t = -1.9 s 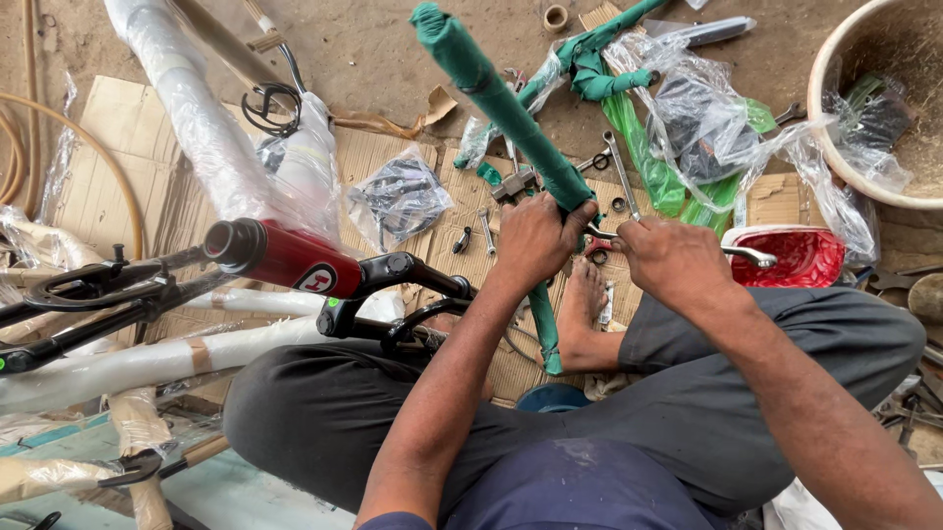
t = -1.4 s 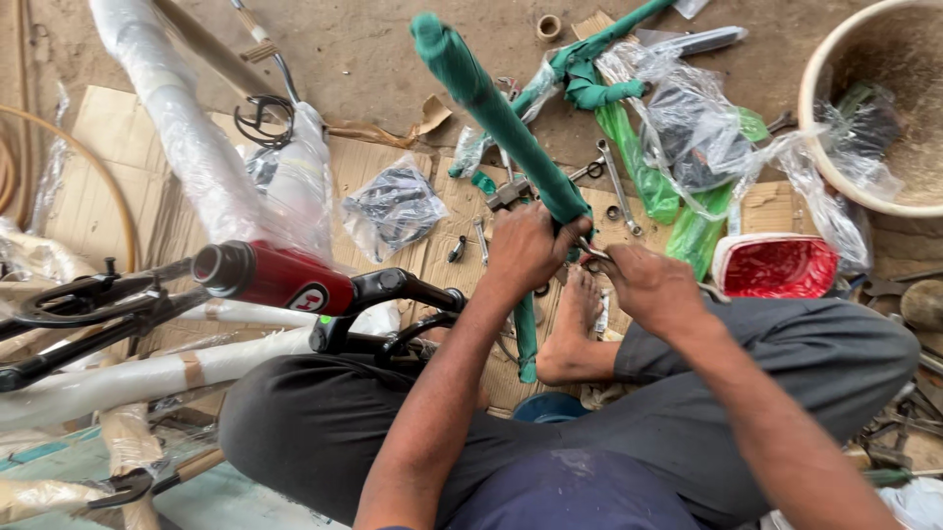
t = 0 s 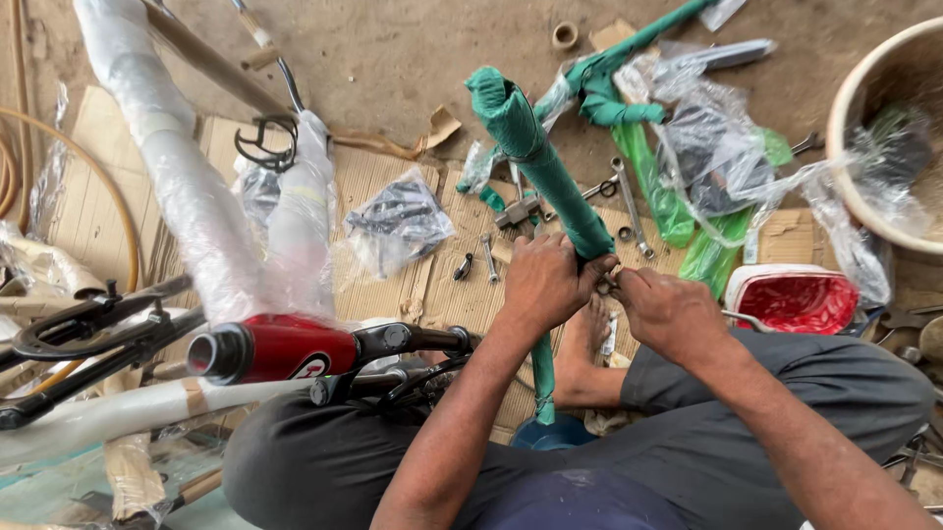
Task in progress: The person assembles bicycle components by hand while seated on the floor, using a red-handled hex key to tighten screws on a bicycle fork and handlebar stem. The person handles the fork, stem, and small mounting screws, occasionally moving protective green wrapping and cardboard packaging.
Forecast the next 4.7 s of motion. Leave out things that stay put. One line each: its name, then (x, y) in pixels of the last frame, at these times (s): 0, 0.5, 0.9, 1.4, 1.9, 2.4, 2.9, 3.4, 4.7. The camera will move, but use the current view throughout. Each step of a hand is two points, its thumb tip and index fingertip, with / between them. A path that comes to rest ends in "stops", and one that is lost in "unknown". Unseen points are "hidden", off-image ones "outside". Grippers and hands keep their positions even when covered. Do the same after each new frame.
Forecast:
long offset ring spanner: (685, 302) (612, 287) (720, 291) (664, 316) (607, 288) (695, 304) (697, 315) (708, 311) (668, 320)
right hand: (620, 294)/(631, 290) (599, 279)/(609, 277) (637, 294)/(642, 292) (666, 324)/(665, 307) (593, 286)/(603, 276) (628, 297)/(635, 290) (640, 307)/(651, 300) (653, 306)/(651, 291) (620, 314)/(612, 300)

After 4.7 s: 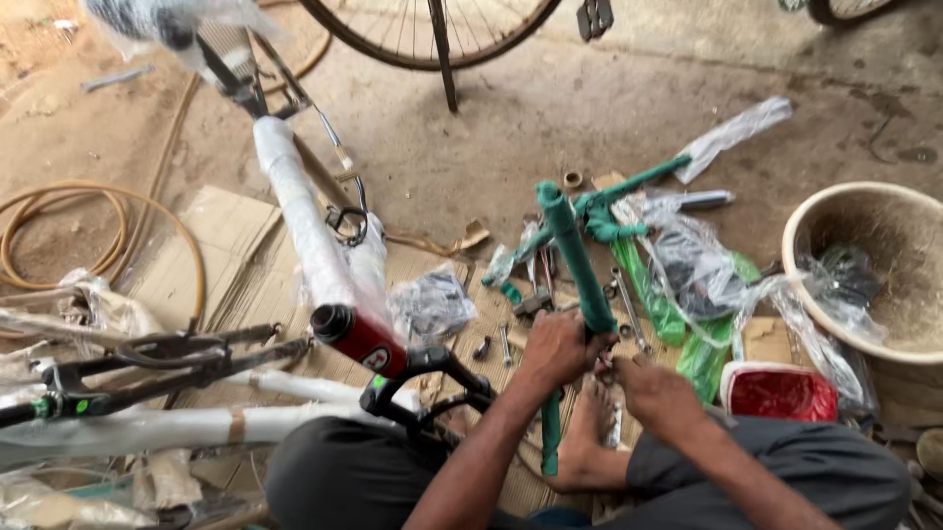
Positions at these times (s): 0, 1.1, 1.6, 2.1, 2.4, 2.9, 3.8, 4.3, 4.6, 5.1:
green-wrapped handlebar with stem: (595, 312) (590, 310) (593, 312) (583, 313) (580, 313) (586, 309) (553, 301) (577, 313) (581, 317) (582, 321)
long offset ring spanner: (666, 392) (684, 368) (682, 371) (645, 384) (632, 388) (605, 366) (650, 397) (633, 353) (649, 385) (661, 380)
left hand: (619, 339)/(597, 335) (612, 332)/(595, 328) (617, 339)/(592, 332) (610, 337)/(594, 332) (608, 334)/(595, 329) (616, 331)/(599, 331) (586, 323)/(569, 325) (603, 338)/(589, 331) (602, 339)/(586, 340) (603, 343)/(589, 344)
right hand: (625, 383)/(618, 371) (626, 361)/(639, 364) (624, 363)/(632, 359) (658, 393)/(638, 374) (650, 391)/(631, 377) (590, 365)/(597, 360) (652, 414)/(639, 393) (640, 371)/(634, 366) (650, 394)/(663, 397) (654, 383)/(668, 381)

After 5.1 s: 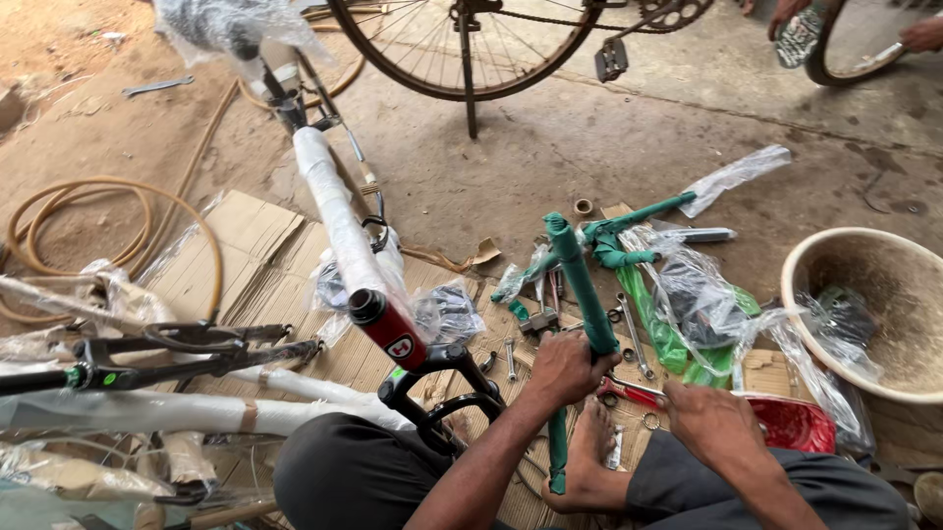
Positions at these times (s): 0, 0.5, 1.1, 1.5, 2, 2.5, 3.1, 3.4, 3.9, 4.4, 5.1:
long offset ring spanner: (675, 400) (667, 387) (653, 400) (623, 410) (609, 402) (678, 397) (694, 392) (681, 401) (667, 398) (646, 400) (611, 388)
left hand: (621, 357)/(605, 359) (618, 349)/(600, 348) (612, 353)/(595, 351) (612, 363)/(595, 358) (612, 358)/(595, 355) (616, 358)/(602, 356) (622, 355)/(605, 352) (617, 353)/(603, 351) (621, 359)/(601, 348) (612, 346)/(600, 338) (609, 344)/(592, 345)
right hand: (668, 403)/(682, 401) (662, 391)/(670, 389) (667, 412)/(662, 404) (616, 404)/(622, 402) (602, 403)/(604, 391) (620, 390)/(624, 388) (629, 380)/(635, 380) (619, 384)/(626, 377) (624, 388)/(628, 383) (653, 413)/(645, 396) (597, 387)/(601, 381)

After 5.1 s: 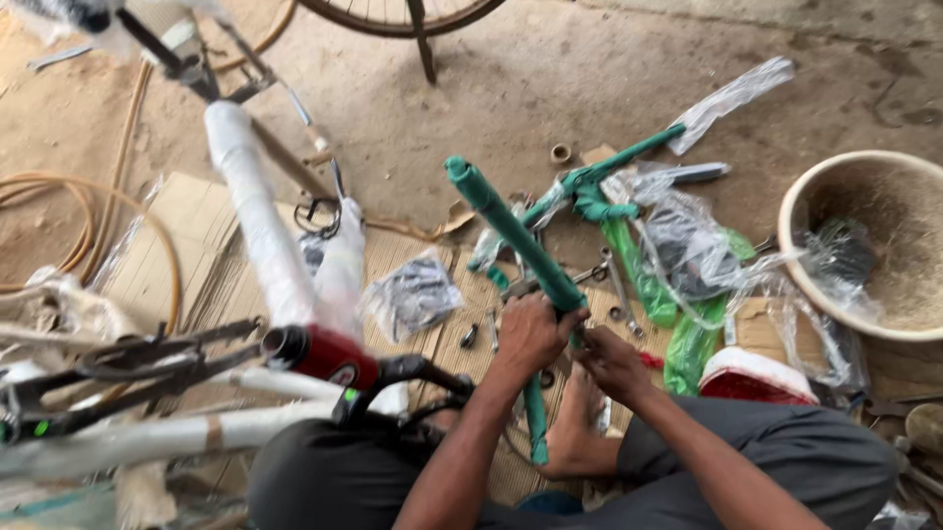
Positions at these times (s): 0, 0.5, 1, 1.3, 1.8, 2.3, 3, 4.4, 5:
green-wrapped handlebar with stem: (563, 294) (554, 299) (549, 300) (556, 289) (566, 296) (569, 306) (561, 299) (556, 297) (571, 275)
long offset ring spanner: (592, 349) (651, 353) (620, 364) (594, 332) (647, 377) (638, 365) (598, 350) (621, 365) (613, 348)
right hand: (578, 349)/(582, 341) (599, 349)/(603, 342) (633, 369)/(619, 351) (588, 332)/(593, 330) (612, 361)/(602, 345) (638, 381)/(643, 364) (586, 342)/(591, 340) (636, 374)/(623, 357) (614, 359)/(614, 346)

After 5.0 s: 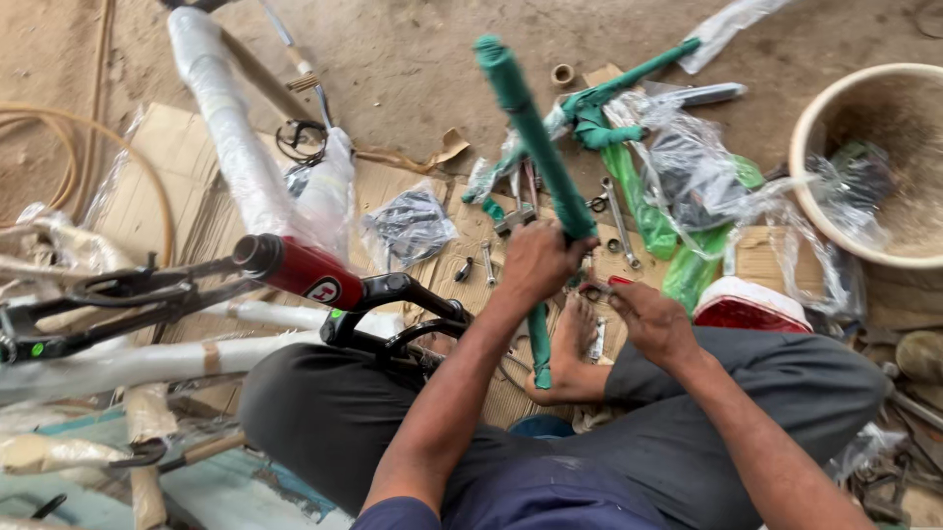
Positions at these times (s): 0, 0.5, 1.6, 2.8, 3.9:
green-wrapped handlebar with stem: (573, 219) (561, 218) (542, 210) (550, 219) (553, 229)
long offset ring spanner: (613, 294) (655, 276) (650, 262) (659, 245) (645, 269)
left hand: (599, 244)/(573, 249) (585, 238)/(566, 241) (570, 229)/(551, 233) (577, 242)/(555, 239) (580, 245)/(557, 237)
right hand: (614, 305)/(614, 292) (624, 270)/(624, 264) (616, 259)/(632, 259) (690, 262)/(699, 256) (648, 220)/(651, 220)

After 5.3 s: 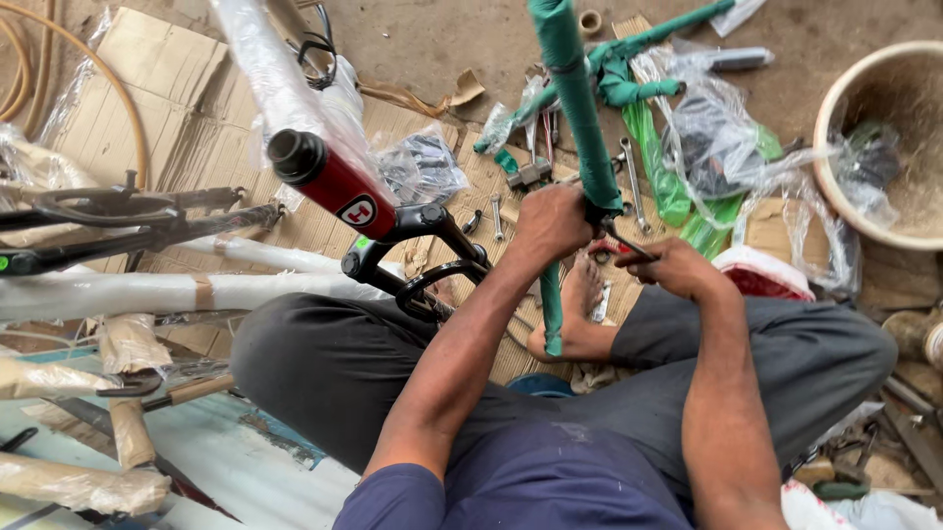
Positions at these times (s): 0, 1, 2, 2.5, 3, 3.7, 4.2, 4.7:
green-wrapped handlebar with stem: (598, 188) (538, 121) (547, 200) (538, 197) (548, 244) (535, 221) (568, 272) (544, 267)
long offset ring spanner: (634, 247) (602, 246) stops
left hand: (598, 221)/(586, 210) (604, 163)/(579, 135) (639, 246)/(610, 208) (616, 235)/(575, 235) (644, 267)/(615, 239) (649, 280)/(627, 241) (614, 251)/(579, 214) (615, 280)/(585, 224)
right hand: (634, 274)/(624, 264) (583, 330)/(591, 314) (622, 427)/(608, 417) (616, 459)/(626, 466) outside (588, 456)/(591, 456) (561, 499)/(580, 490) (662, 369)/(655, 328)

